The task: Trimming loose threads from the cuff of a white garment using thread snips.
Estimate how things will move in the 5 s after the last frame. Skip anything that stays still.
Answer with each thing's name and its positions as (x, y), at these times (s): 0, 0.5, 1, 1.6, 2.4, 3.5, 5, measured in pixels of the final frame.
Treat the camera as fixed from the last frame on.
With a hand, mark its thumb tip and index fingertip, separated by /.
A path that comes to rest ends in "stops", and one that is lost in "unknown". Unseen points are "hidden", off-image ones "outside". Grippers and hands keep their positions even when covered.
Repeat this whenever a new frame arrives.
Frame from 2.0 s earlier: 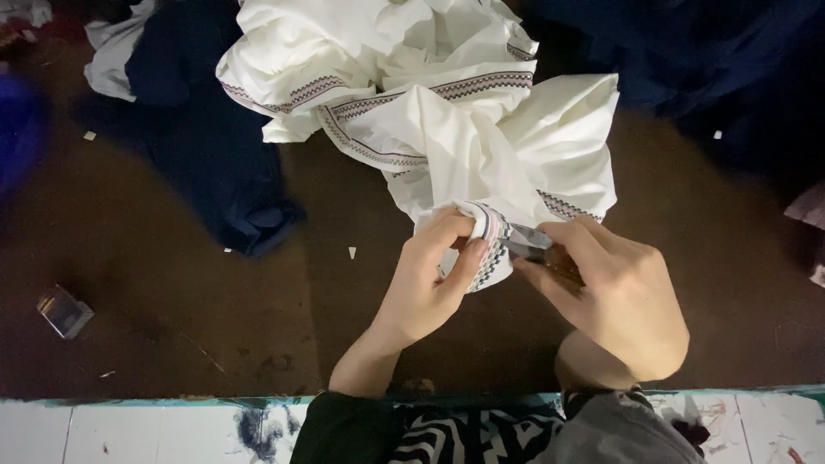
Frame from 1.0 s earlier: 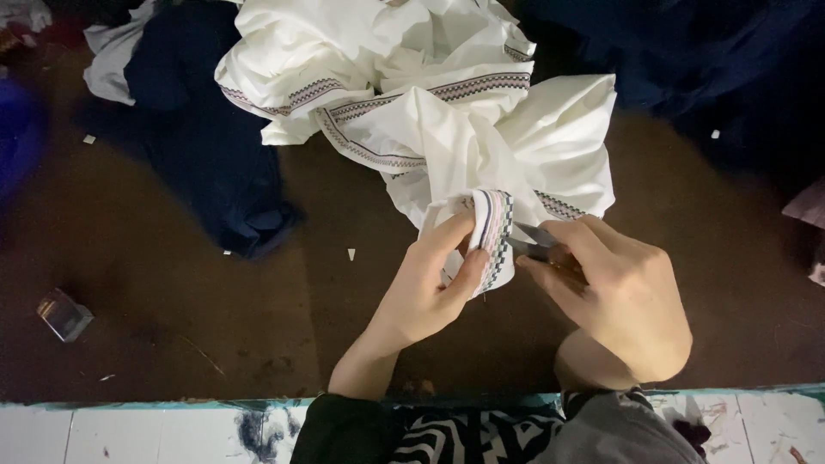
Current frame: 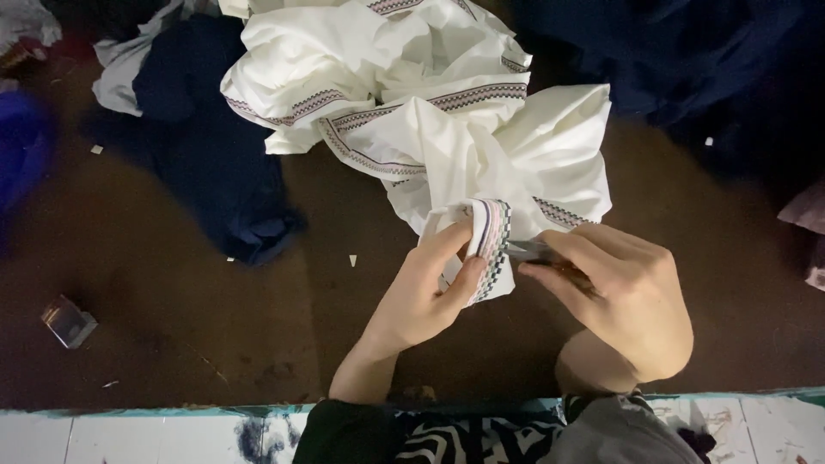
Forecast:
left hand: (482, 258)/(496, 237) (483, 256)/(501, 234) (485, 259)/(492, 252) stops
right hand: (525, 268)/(548, 250) (521, 294)/(529, 265) (522, 264)/(538, 240) (517, 261)/(537, 244) (514, 257)/(535, 247) (515, 264)/(538, 236) (515, 270)/(526, 250)

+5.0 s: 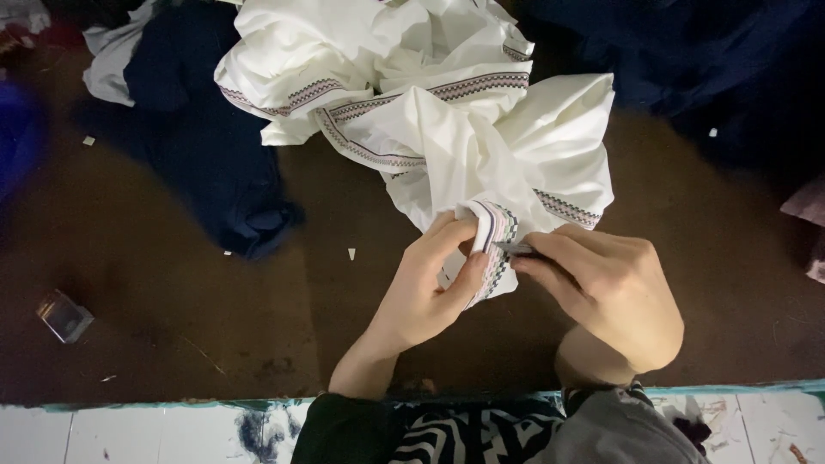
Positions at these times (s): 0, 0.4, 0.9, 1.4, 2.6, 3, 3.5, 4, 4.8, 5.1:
metal thread snips: (532, 254) (544, 243) (558, 252) (536, 247) (546, 260) (555, 248) (552, 272) (557, 257) (545, 268) (554, 252)
left hand: (485, 255)/(496, 243) (482, 254)/(492, 251) (487, 258)/(496, 224) (495, 261)/(501, 252) (496, 270)/(501, 264) (491, 274)/(494, 270) (496, 271)/(498, 272) (507, 280)/(512, 278) (501, 271)/(524, 245) (487, 256)/(508, 249)
right hand: (518, 264)/(530, 244) (525, 259)/(544, 235) (529, 274)/(549, 236) (516, 268)/(540, 239) (533, 272)/(536, 254) (536, 262)/(556, 240) (526, 293)/(533, 262) (536, 270)/(556, 248) (531, 268)/(540, 258) (531, 269)/(545, 237)

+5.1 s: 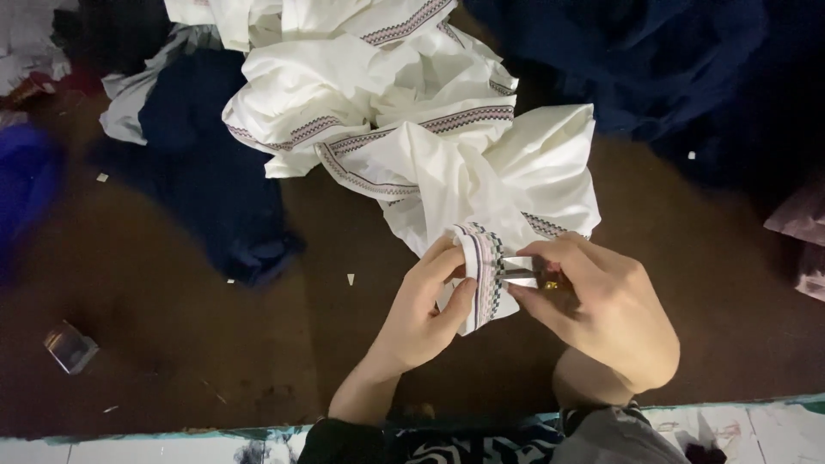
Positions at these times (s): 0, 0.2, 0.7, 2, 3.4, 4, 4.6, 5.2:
metal thread snips: (535, 272) (528, 269) (529, 278) (542, 268) (560, 305) (548, 297) (532, 270) (545, 281)
left hand: (473, 277)/(492, 270) (474, 280)/(490, 277) (483, 281)/(500, 274) (480, 283)/(478, 291) (479, 283)/(479, 285) (489, 275)/(490, 268) (475, 274)/(476, 282) (484, 282)/(484, 285)
right hand: (515, 288)/(526, 258) (509, 285)/(528, 258) (513, 303)/(524, 270) (525, 286)/(544, 265) (520, 310)/(519, 294) (510, 284)/(517, 298) (514, 289)/(530, 264) (514, 278)/(514, 279)

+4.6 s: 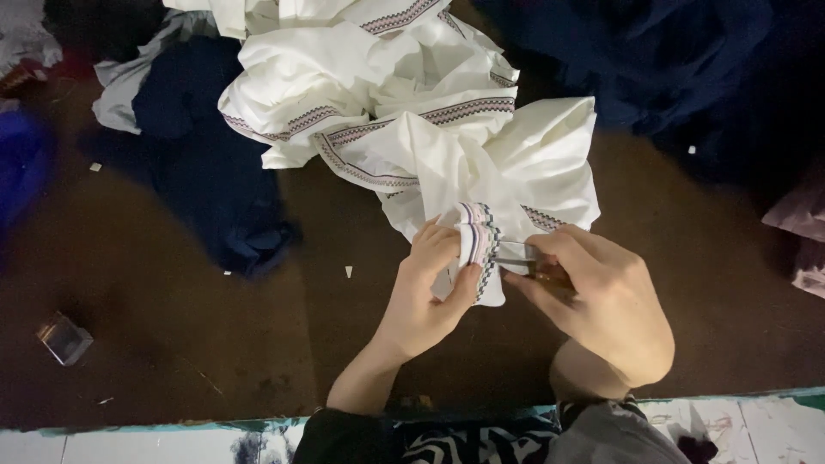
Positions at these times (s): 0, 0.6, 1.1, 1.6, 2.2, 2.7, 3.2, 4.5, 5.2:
metal thread snips: (534, 259) (546, 270) (548, 282) (539, 269) (534, 267) (529, 273) (531, 271) (539, 255) (555, 268)
right hand: (515, 278)/(532, 253) (516, 267)/(515, 268) (521, 272)/(523, 276) (524, 279)/(543, 260) (509, 283)/(537, 264) (510, 288)/(530, 267) (509, 285)/(527, 263) (515, 245)/(510, 228) (533, 281)/(550, 250)

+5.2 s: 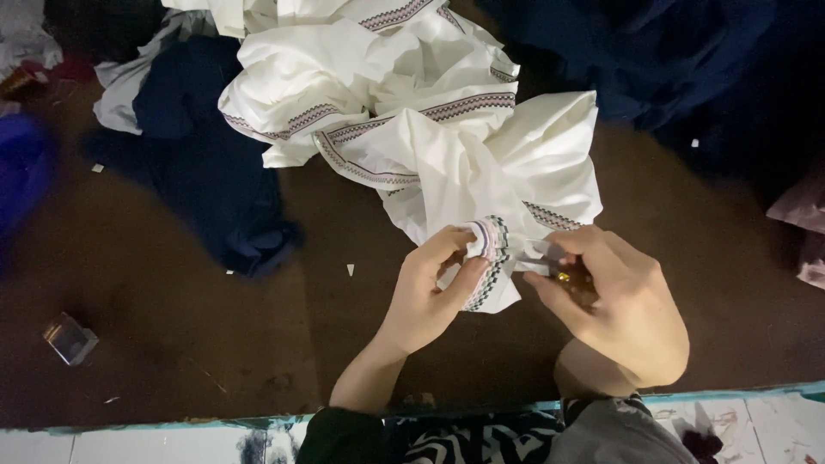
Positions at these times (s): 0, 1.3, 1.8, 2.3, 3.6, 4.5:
metal thread snips: (554, 264) (533, 271) (529, 305) (543, 271) (563, 257) (571, 274)
left hand: (481, 257)/(486, 264) (496, 280)/(493, 265) (487, 272)/(495, 277) (482, 266)/(501, 265) (497, 286)/(505, 268) (475, 273)/(481, 234)
right hand: (533, 278)/(550, 247) (520, 252)/(520, 249) (553, 290)/(523, 286) (522, 288)/(544, 272) (517, 238)/(519, 243) (524, 266)/(530, 270)

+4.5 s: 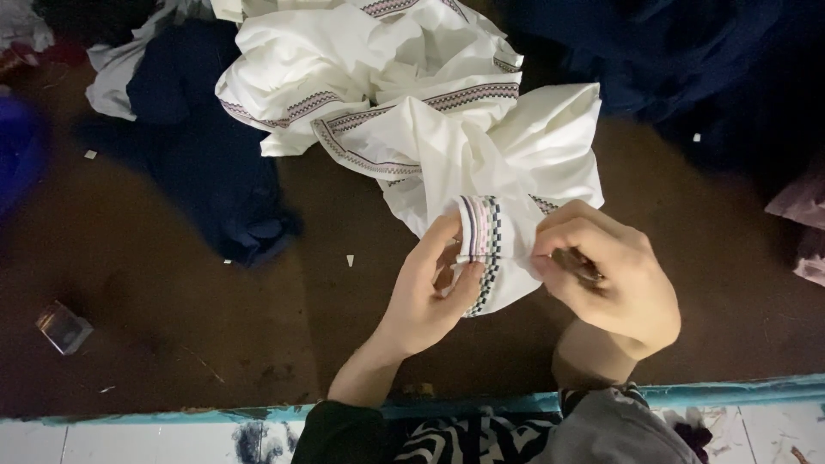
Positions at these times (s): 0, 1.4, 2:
metal thread snips: (580, 266) (573, 227) (561, 235)
left hand: (483, 264)/(488, 225) (489, 250)/(485, 210) (481, 247)/(486, 236)
right hand: (532, 257)/(538, 261) (542, 222)/(522, 220) (519, 232)/(516, 225)

